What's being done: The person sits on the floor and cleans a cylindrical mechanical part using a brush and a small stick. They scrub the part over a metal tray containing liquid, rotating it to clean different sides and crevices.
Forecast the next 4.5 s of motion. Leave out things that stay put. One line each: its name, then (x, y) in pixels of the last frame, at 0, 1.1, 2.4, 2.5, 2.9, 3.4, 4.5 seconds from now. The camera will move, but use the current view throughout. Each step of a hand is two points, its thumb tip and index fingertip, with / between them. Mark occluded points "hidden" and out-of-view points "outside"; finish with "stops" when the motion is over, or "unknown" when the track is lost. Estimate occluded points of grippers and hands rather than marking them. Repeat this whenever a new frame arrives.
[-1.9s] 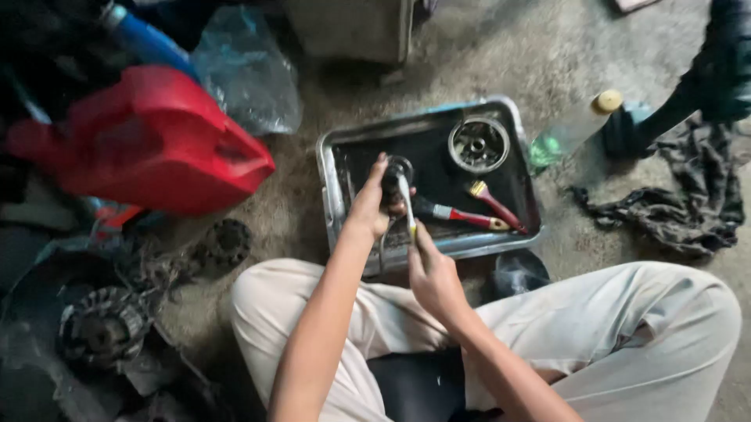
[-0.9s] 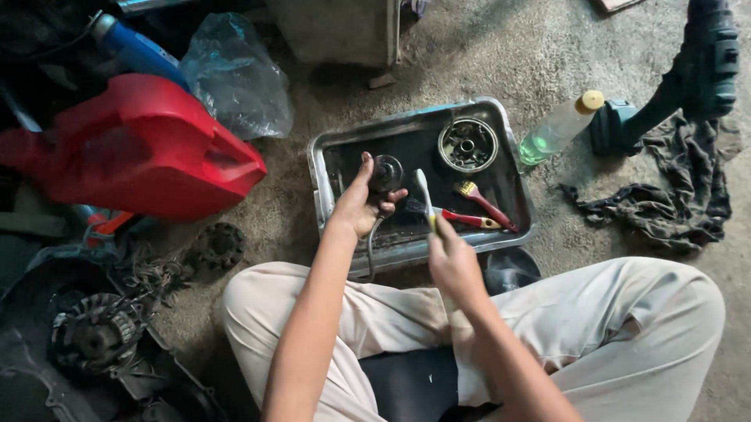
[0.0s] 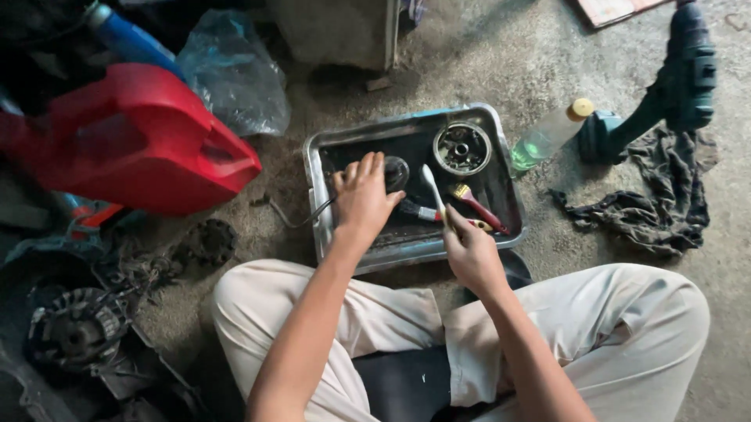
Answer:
black cylindrical motor with cable: (393, 175) (396, 163) (401, 165) (399, 165) (403, 165) (405, 160) (397, 169)
white and yellow toothbrush: (441, 206) (430, 189) (400, 187) (398, 199) (404, 198) (406, 203) (439, 171)
left hand: (401, 196)/(378, 153) (371, 196)/(349, 148) (383, 191)/(383, 196) (384, 191)/(383, 196) (390, 193)/(387, 196) (385, 183)/(387, 185) (375, 176)/(378, 176)
right hand: (443, 230)/(444, 215) (430, 208)/(432, 182) (406, 211)/(402, 185) (404, 217)/(404, 189) (407, 219)/(411, 188) (407, 220)/(416, 192) (457, 183)/(444, 172)

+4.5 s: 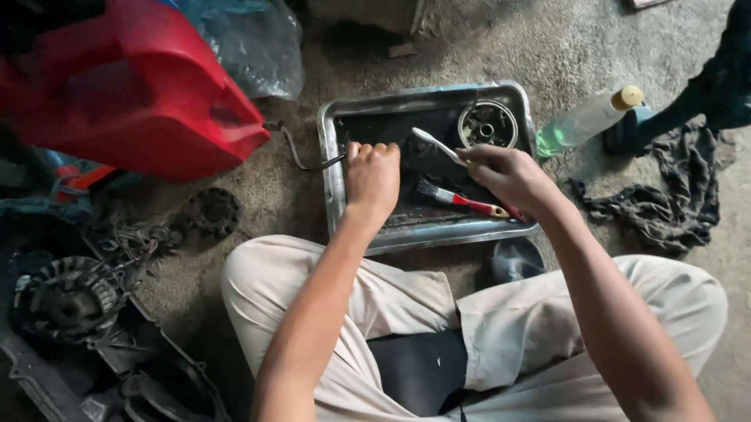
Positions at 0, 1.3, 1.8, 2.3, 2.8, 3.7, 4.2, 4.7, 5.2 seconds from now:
black cylindrical motor with cable: (412, 152) (407, 157) (408, 159) (406, 168) (404, 166) (409, 176) (412, 171) (410, 164) (407, 161)
white and yellow toothbrush: (458, 158) (449, 184) (432, 205) (432, 183) (430, 191) (487, 189) stops
left hand: (388, 158)/(391, 158) (387, 180)/(386, 174) (388, 180)/(387, 174) (391, 184)/(391, 187) (388, 185)/(388, 187) (388, 189)/(388, 176) (389, 184)/(385, 153) (390, 182)/(389, 177) (390, 181)/(390, 176)
right hand: (476, 172)/(462, 160) (456, 193)/(448, 175) (431, 213)/(435, 189) (432, 200)/(435, 182) (431, 219)/(435, 196) (476, 210)/(478, 201) (491, 206)/(489, 193) (467, 185)/(462, 178) (451, 200)/(448, 196)

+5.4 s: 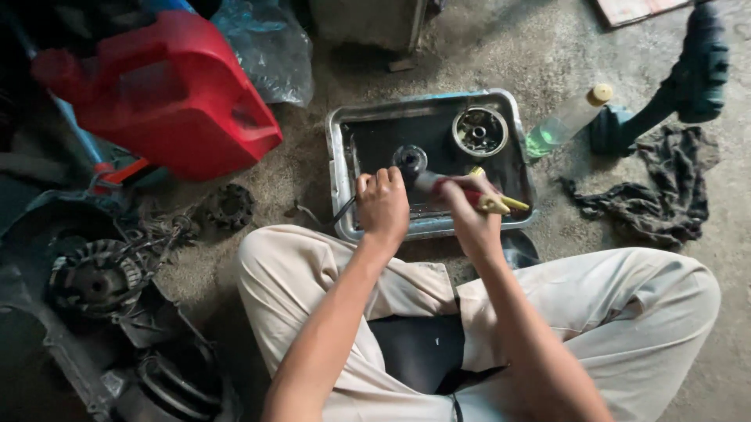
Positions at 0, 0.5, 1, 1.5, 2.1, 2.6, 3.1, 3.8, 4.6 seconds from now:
red paintbrush with black bristles: (454, 190) (477, 154) (416, 104) (404, 100) (449, 116) (463, 131) (475, 151) (460, 179) (472, 172)
right hand: (447, 186)/(447, 184) (477, 147)/(477, 149) (409, 105)/(419, 98) (389, 115)/(398, 103) (447, 102)/(460, 103) (462, 120)/(464, 123) (473, 139)/(477, 144) (464, 172)/(463, 177) (472, 165)/(473, 172)

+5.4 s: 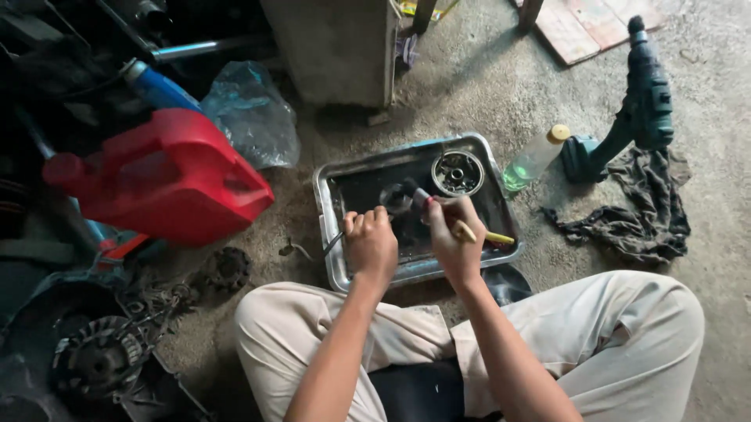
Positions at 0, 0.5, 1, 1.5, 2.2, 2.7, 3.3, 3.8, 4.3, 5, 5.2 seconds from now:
white and yellow toothbrush: (481, 234) (481, 234) (481, 234) (481, 234) (481, 234) (481, 234) (481, 234) (481, 234) (481, 234) (455, 221) (424, 230)
red paintbrush with black bristles: (438, 212) (406, 167) (385, 151) (412, 150) (424, 188) (426, 201) (426, 225) (457, 223) (451, 258) (445, 247) (445, 247)
right hand: (426, 208)/(429, 212) (399, 159)/(411, 150) (384, 164)/(389, 152) (409, 160)/(417, 151) (417, 193)/(421, 188) (422, 197)/(429, 192) (414, 226)/(420, 220) (447, 233)/(448, 225) (485, 282)/(477, 265) (474, 242)/(480, 230) (446, 248)/(437, 218)

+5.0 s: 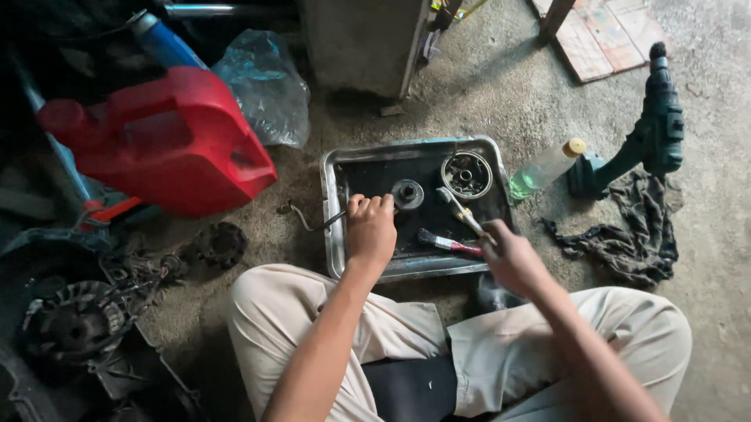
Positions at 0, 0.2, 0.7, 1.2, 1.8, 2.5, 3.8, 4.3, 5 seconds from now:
white and yellow toothbrush: (469, 219) (440, 225) (405, 236) (402, 224) (401, 234) (422, 223) (461, 217) (490, 211) (467, 222)
right hand: (480, 243)/(486, 232) (453, 245)/(448, 215) (422, 251)/(426, 225) (419, 244)/(426, 220) (421, 254)/(422, 226) (426, 254)/(428, 228) (460, 227)/(455, 214) (499, 217)/(489, 212) (465, 228)/(465, 218)

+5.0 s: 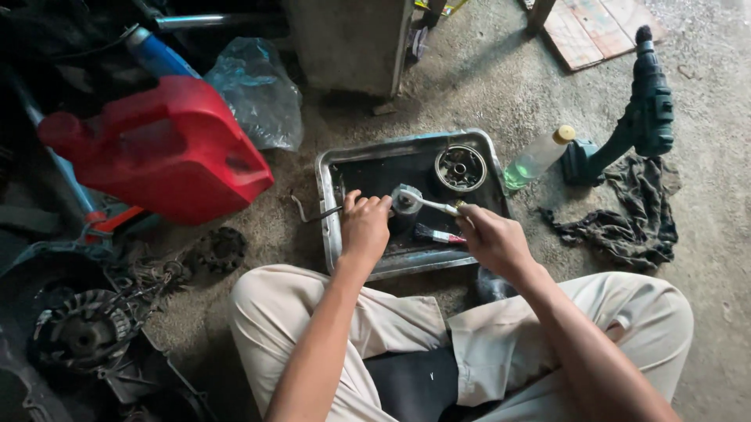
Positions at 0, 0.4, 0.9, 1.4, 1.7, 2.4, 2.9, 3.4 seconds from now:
white and yellow toothbrush: (449, 210) (453, 209) (443, 216) (427, 221) (422, 232) (443, 220) (461, 212) (458, 209)
right hand: (457, 223)/(456, 212) (459, 221)/(460, 211) (444, 225)/(444, 221) (432, 233)/(426, 237) (424, 245)/(411, 244) (447, 235)/(442, 209) (463, 229)/(458, 208) (464, 223)/(459, 198)

